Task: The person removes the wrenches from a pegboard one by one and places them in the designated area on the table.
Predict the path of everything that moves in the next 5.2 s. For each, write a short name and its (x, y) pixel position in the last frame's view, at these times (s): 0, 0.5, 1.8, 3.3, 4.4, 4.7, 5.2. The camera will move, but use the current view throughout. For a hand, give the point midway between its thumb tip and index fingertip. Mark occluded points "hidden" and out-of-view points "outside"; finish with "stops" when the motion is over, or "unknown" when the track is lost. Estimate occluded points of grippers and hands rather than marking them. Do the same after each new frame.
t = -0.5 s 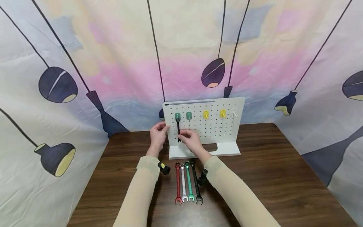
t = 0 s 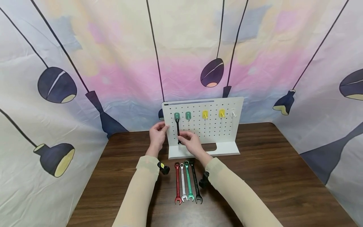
purple wrench: (178, 132) (179, 133) (178, 135) (178, 134) (178, 135) (181, 137) (189, 145)
right hand: (173, 136) (174, 137) (173, 140) (173, 139) (172, 140) (176, 142) (184, 150)

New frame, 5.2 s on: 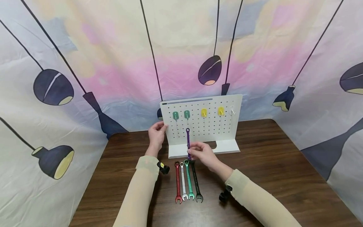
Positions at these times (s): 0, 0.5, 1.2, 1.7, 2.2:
purple wrench: (188, 144) (196, 159) (201, 173) stops
right hand: (183, 149) (191, 165) (197, 177) stops

